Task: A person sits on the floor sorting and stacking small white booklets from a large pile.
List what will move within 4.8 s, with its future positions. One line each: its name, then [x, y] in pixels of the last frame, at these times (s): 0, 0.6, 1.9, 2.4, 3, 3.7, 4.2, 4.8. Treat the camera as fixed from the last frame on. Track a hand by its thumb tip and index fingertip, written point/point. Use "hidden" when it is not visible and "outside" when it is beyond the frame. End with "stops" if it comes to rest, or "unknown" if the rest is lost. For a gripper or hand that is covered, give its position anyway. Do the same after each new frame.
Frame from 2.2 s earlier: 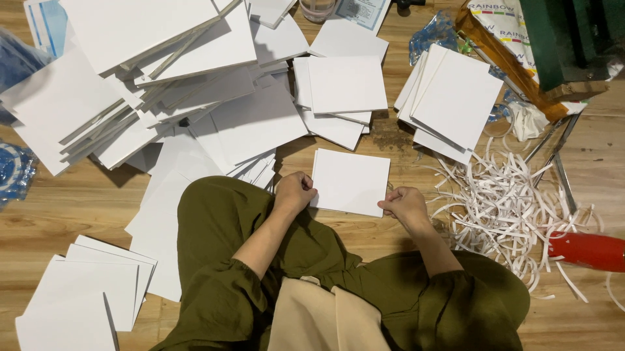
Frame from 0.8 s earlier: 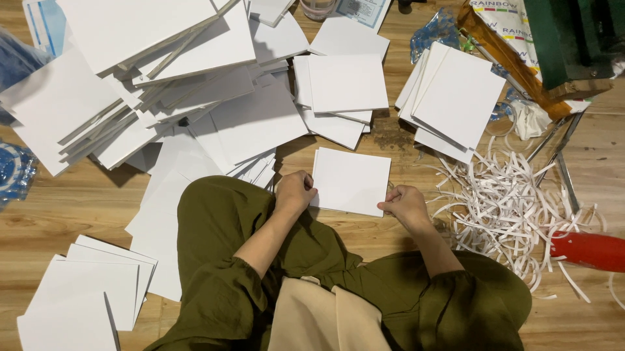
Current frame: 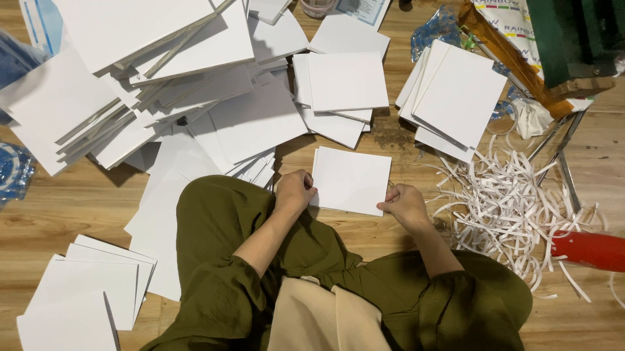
white booklet: [352, 181] [351, 182] [352, 175] [351, 178] [349, 182] [351, 183] [373, 179] [350, 48]
left hand: [313, 191]/[310, 187] [313, 191]/[311, 187] [343, 204]/[338, 193] [346, 208]/[337, 193] [324, 207]/[308, 185] [312, 203]/[309, 189] [325, 187]/[326, 187] [328, 194]/[329, 191]
right hand: [378, 209]/[386, 203] [379, 210]/[386, 203] [372, 207]/[377, 204] [357, 213]/[369, 205] [369, 219]/[386, 212] [384, 205]/[387, 204] [408, 206]/[414, 199] [413, 119]/[438, 108]

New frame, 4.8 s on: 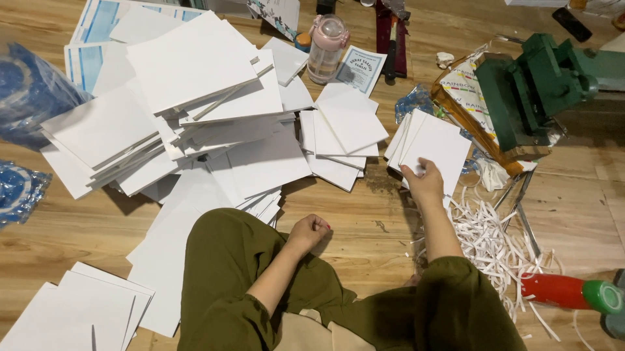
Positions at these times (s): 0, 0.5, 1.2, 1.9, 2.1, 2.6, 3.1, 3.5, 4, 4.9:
booklet with blue printed page: [436, 154] [436, 149] [424, 167] [352, 201] [363, 228] [348, 224] stops
left hand: [325, 232]/[325, 230] [326, 231]/[327, 230] [330, 232]/[329, 232] [327, 214]/[321, 191] [333, 216]/[345, 196] [322, 219]/[305, 203] [317, 229]/[310, 213] stops
right hand: [401, 169]/[421, 161] [414, 172]/[425, 154] [400, 200]/[414, 172] [417, 221]/[397, 211] [388, 229]/[392, 226] [373, 245]/[400, 237] [322, 255]/[323, 248] [319, 250]/[321, 249] stops

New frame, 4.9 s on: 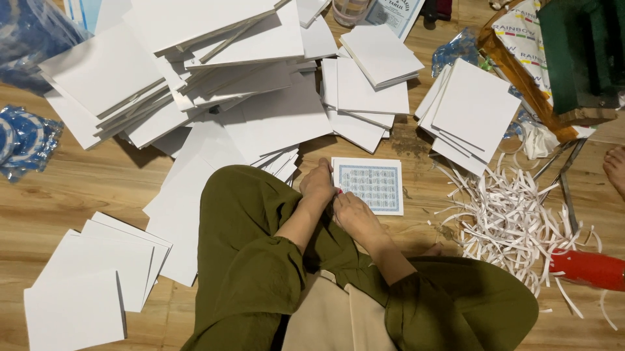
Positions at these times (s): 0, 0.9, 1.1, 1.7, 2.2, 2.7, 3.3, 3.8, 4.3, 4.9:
folded white paper sheet: [283, 119] [283, 119] [283, 119] [275, 113] [273, 110] [309, 116] [385, 160] [364, 178] stops
left hand: [336, 190]/[329, 173] [337, 189]/[330, 172] [336, 191]/[325, 164] [310, 140]/[297, 109] [298, 128]/[277, 112] [322, 121]/[322, 121] [369, 179]/[341, 144] [334, 190]/[330, 182] [335, 198]/[330, 185] [337, 200]/[330, 185]
right hand: [337, 208]/[341, 208] [411, 210]/[415, 208] [526, 228]/[529, 225] [414, 210]/[415, 205] [412, 211]/[411, 206] [411, 195]/[410, 196] [418, 189]/[414, 184] [400, 198]/[402, 195] stops

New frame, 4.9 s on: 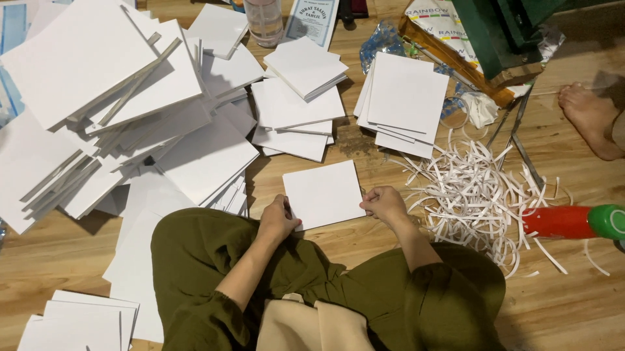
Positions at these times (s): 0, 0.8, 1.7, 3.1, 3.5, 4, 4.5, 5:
left hand: [299, 223]/[290, 209] [297, 222]/[289, 208] [295, 223]/[288, 209] [306, 225]/[311, 216] [330, 228]/[316, 221] [327, 230]/[311, 222] [304, 237]/[292, 225] [302, 223]/[296, 214]
right hand: [363, 208]/[366, 202] [362, 208]/[364, 203] [362, 208]/[363, 204] [356, 211]/[356, 208] [341, 225]/[350, 214] [345, 226]/[356, 215] [367, 222]/[368, 216] [363, 215]/[371, 212]

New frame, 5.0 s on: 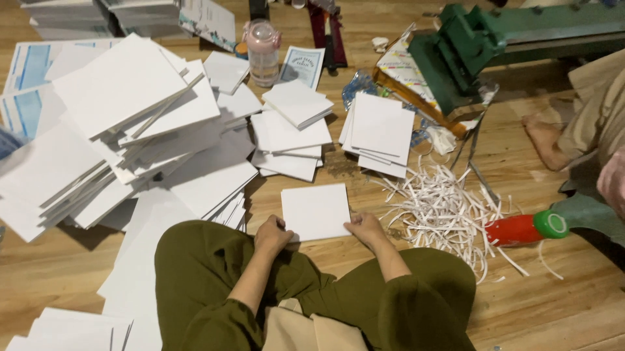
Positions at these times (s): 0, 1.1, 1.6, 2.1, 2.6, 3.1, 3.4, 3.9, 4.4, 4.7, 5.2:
folded white paper sheet: [316, 212] [317, 164] [274, 118] stops
booklet with blue printed page: [377, 125] [377, 125] [377, 125] [377, 125] [377, 125] [377, 122] [367, 117] [297, 194] [307, 208] stops
left hand: [289, 235]/[283, 227] [300, 200]/[284, 179] [285, 198]/[281, 188] [232, 195]/[210, 168] [234, 196]/[222, 170] [247, 187]/[247, 173] [266, 205]/[269, 196] [270, 216]/[264, 194] [246, 198]/[240, 181] [272, 222]/[268, 215] [226, 184]/[202, 170]
right hand: [344, 227]/[352, 225] [391, 178]/[366, 185] [350, 160]/[364, 145] [347, 169]/[361, 143] [365, 185]/[378, 166] [354, 142]/[369, 131] [385, 138]/[385, 137] [337, 194]/[351, 189] [332, 229]/[344, 207] [330, 235]/[336, 203] [329, 237]/[335, 206]

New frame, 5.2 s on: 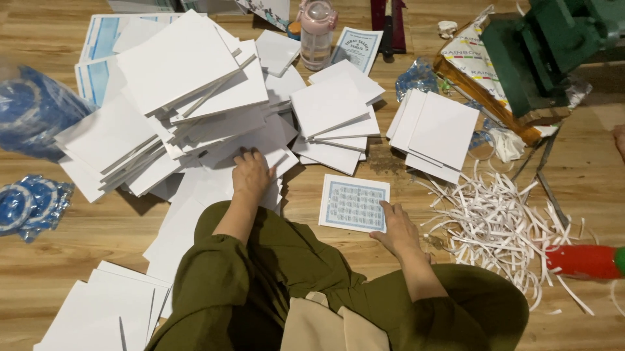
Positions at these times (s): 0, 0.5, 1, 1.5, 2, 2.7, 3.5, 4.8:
booklet with blue printed page: [354, 204] [361, 202] [361, 200] [358, 199] [352, 197] [349, 197] [349, 197] [344, 218]
folded white paper sheet: [250, 162] [344, 191] [327, 155] [317, 165] [316, 164] [316, 164] [316, 164] [322, 172]
left hand: [274, 168]/[252, 152] [338, 199]/[353, 190] [312, 178]/[308, 178] [300, 194]/[299, 195] [319, 212]/[318, 210] [319, 214]/[317, 216] [332, 220]/[316, 209] [306, 191]/[305, 192]
right hand: [374, 235]/[383, 203] [367, 212]/[383, 183] [374, 229]/[391, 197] [334, 232]/[337, 227] [335, 225]/[338, 228] [336, 228]/[337, 226] [349, 227]/[351, 222] [381, 228]/[387, 219]

